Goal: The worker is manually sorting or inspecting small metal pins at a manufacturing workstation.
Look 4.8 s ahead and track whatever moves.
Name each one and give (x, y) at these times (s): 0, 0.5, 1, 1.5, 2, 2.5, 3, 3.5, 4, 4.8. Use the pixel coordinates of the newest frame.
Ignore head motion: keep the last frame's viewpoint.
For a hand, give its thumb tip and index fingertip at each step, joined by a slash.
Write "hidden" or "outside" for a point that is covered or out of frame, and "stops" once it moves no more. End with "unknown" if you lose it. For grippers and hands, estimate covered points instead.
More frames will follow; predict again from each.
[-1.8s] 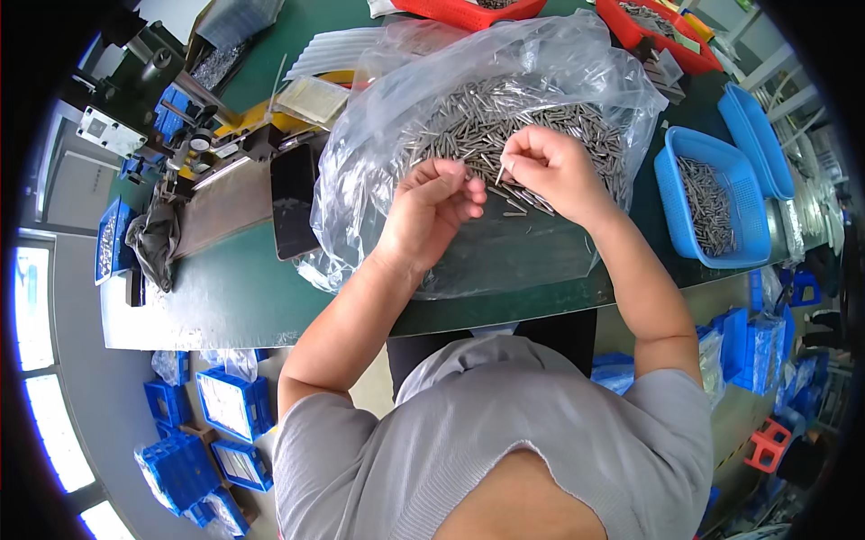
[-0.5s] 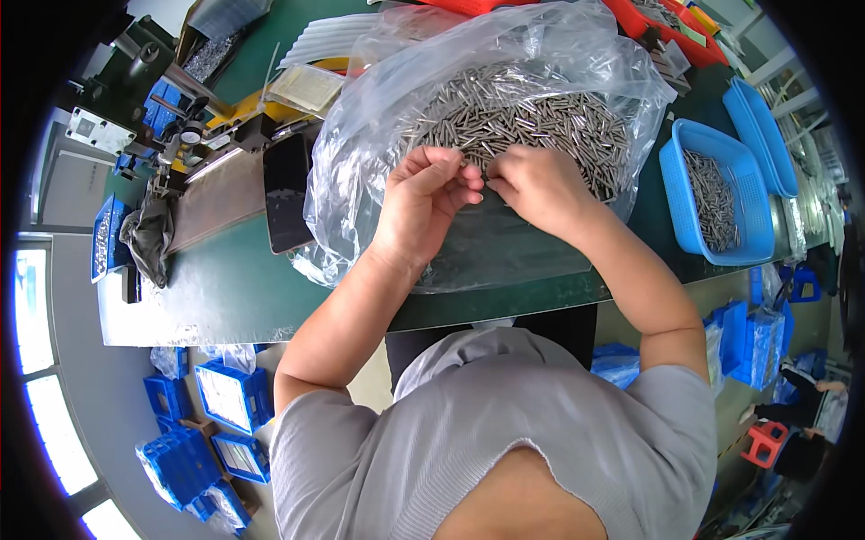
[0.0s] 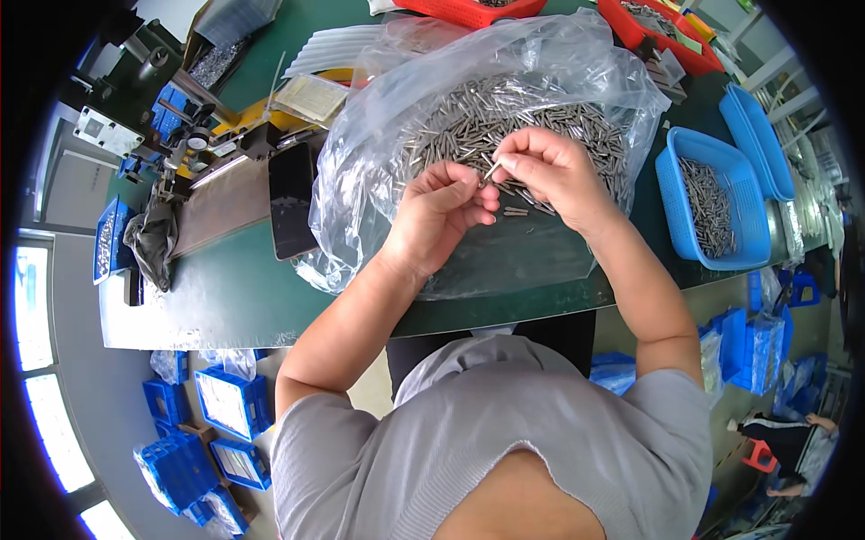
small metal pin: hidden hidden hidden hidden hidden (503, 158) (489, 169) (483, 181) hidden hidden
left hand: (469, 175)/(476, 178) (471, 174)/(477, 180) (467, 173)/(471, 176) (449, 161)/(455, 165) (449, 161)/(455, 165) (459, 169)/(466, 171) (468, 174)/(474, 178) (468, 173)/(477, 180) (452, 166)/(462, 170) (465, 173)/(473, 176)
right hand: (510, 159)/(502, 162) (496, 174)/(493, 176) (503, 148)/(499, 157) (493, 184)/(504, 175) (506, 201)/(509, 196) (507, 147)/(505, 143) (504, 159)/(499, 163) (495, 178)/(489, 179) (528, 126)/(520, 149) (504, 162)/(502, 163)

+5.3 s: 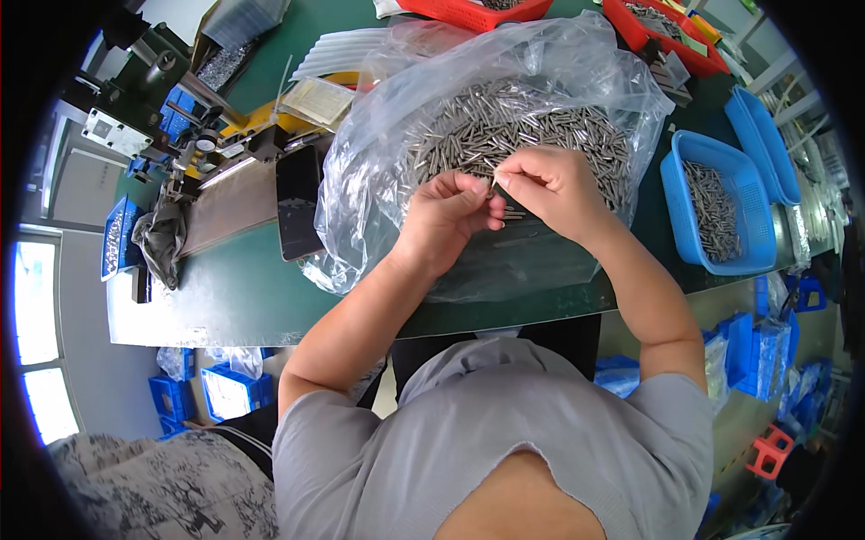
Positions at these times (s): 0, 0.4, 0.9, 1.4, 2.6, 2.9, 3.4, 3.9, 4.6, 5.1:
small metal pin: (492, 185) (487, 190) (514, 157) hidden hidden hidden hidden hidden hidden hidden
left hand: (478, 183)/(484, 189) (474, 180)/(479, 186) (466, 183)/(468, 184) (466, 171)/(468, 175) (459, 166)/(465, 171) (463, 171)/(471, 176) (479, 181)/(486, 187) (462, 169)/(470, 176) (465, 174)/(473, 180) (485, 183)/(485, 190)
right hand: (510, 176)/(509, 176) (501, 191)/(500, 192) (526, 152)/(536, 154) (692, 163)/(692, 152) (515, 206)/(517, 202) (510, 180)/(513, 176) (508, 181)/(512, 182) (552, 131)/(537, 138) (521, 189)/(525, 184) (519, 197)/(522, 195)

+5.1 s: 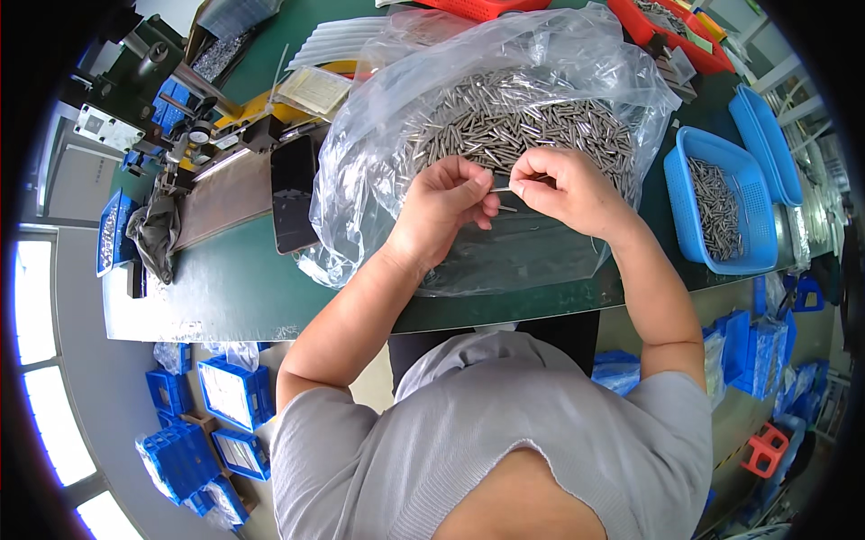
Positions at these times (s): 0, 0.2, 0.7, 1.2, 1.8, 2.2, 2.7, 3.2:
small metal pin: (508, 208) (508, 208) (508, 208) (505, 195) (502, 177) (497, 189) hidden hidden
left hand: (486, 174)/(485, 182) (484, 175)/(486, 182) (471, 165)/(477, 171) (457, 160)/(465, 163) (484, 174)/(490, 181) (485, 179)/(491, 184) (469, 177)/(475, 181) (473, 168)/(477, 172)
right hand: (521, 190)/(524, 187) (520, 186)/(523, 184) (517, 153)/(518, 161) (504, 206)/(513, 200) (514, 164)/(510, 168) (511, 182)/(508, 181) (719, 157)/(720, 158) (554, 214)/(552, 202)

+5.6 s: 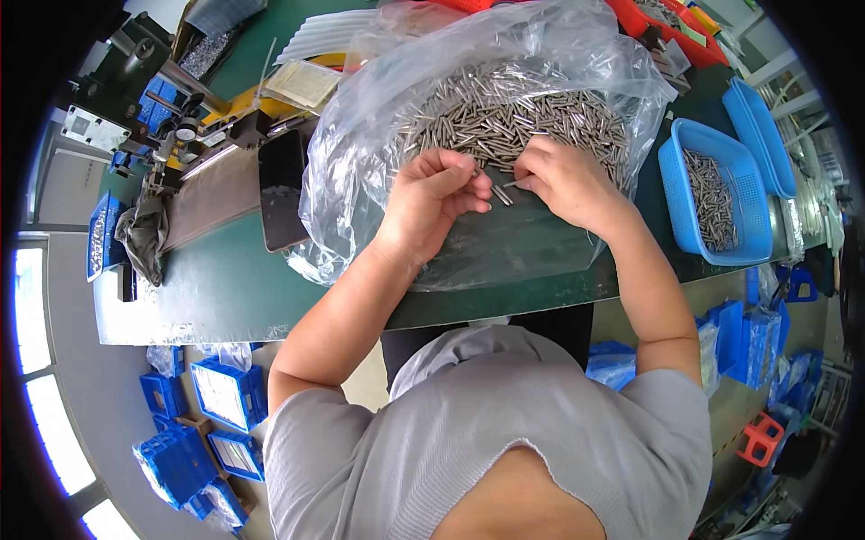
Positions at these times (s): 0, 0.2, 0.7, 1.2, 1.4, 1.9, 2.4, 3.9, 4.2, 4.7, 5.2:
small metal pin: (504, 194) (504, 194) (504, 194) (504, 194) (504, 194) (502, 181) (499, 165) hidden hidden hidden hidden
left hand: (463, 161)/(471, 165) (475, 167)/(482, 175) (481, 173)/(486, 179) (477, 168)/(485, 175) (462, 158)/(471, 165) (460, 155)/(469, 161) (474, 167)/(482, 170) (460, 156)/(467, 164) (461, 156)/(467, 164) (486, 170)/(491, 178) (482, 170)/(488, 176)
right hand: (527, 179)/(527, 170) (522, 165)/(526, 164) (512, 171)/(522, 167) (509, 160)/(510, 164) (557, 120)/(548, 133) (508, 191)/(512, 183) (519, 161)/(518, 155) (510, 197)/(518, 186) (511, 189)/(521, 182) (512, 195)/(516, 196) (504, 181)/(516, 180)

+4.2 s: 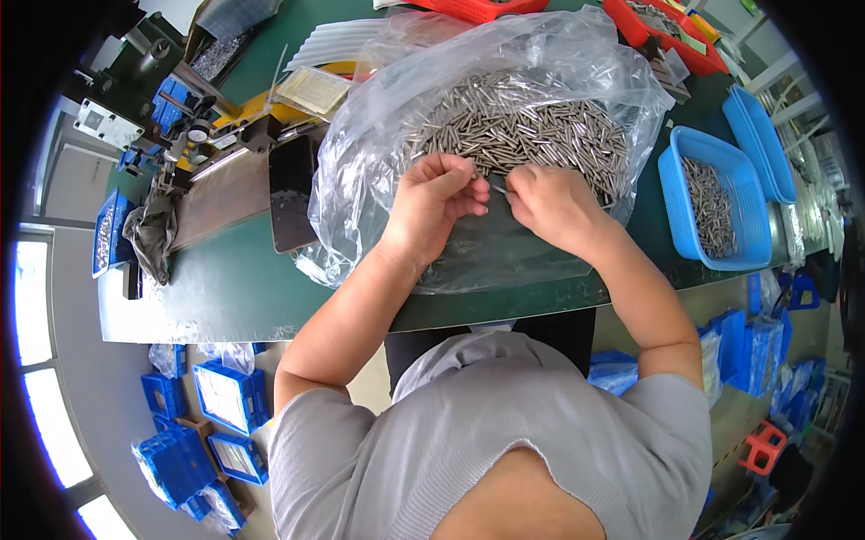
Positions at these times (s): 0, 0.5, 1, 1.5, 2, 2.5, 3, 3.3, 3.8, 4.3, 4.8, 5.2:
left hand: (464, 163)/(471, 171) (488, 177)/(493, 185) (485, 178)/(491, 183) (477, 165)/(481, 172) (465, 161)/(471, 165) unknown
right hand: (513, 196)/(523, 190) (514, 202)/(518, 203) (506, 188)/(517, 187) (708, 176)/(713, 163) (531, 192)/(530, 186) (515, 190)/(510, 179) (504, 165)/(505, 161) (498, 173)/(503, 168) (540, 120)/(533, 127) (533, 189)/(536, 184) (518, 199)/(520, 196) (501, 179)/(505, 184)

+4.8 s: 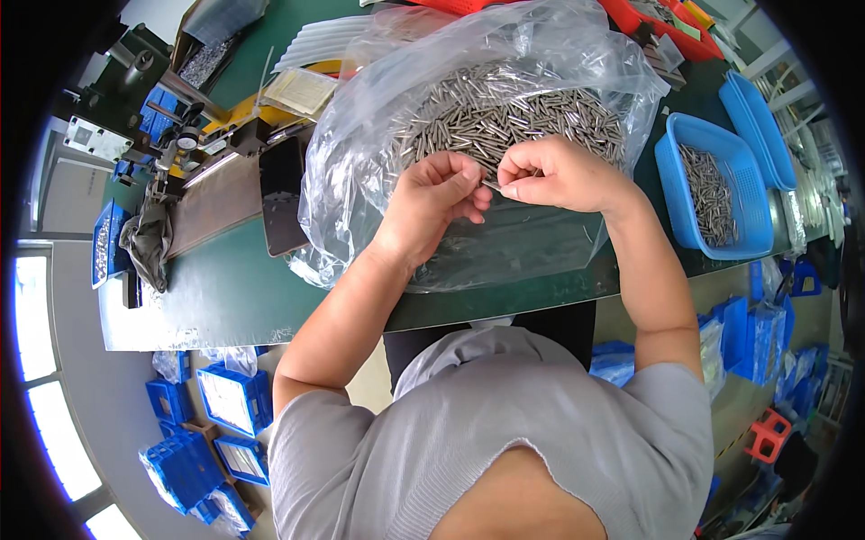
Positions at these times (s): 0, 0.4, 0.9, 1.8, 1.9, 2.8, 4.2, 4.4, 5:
small metal pin: hidden hidden hidden hidden hidden hidden (484, 177) (519, 139) hidden
left hand: (471, 166)/(482, 174) (477, 172)/(484, 178) (448, 154)/(457, 159) (464, 165)/(474, 168) (464, 165)/(472, 168) (451, 162)/(461, 163) (471, 169)/(480, 175) (458, 170)/(467, 175) (447, 156)/(454, 161)
right hand: (511, 193)/(513, 190) (494, 174)/(497, 178) (522, 128)/(513, 133) (496, 151)/(490, 156) (494, 154)/(488, 158) (541, 173)/(538, 168) (492, 172)/(498, 171) (539, 132)/(541, 127) (610, 146)/(605, 126)

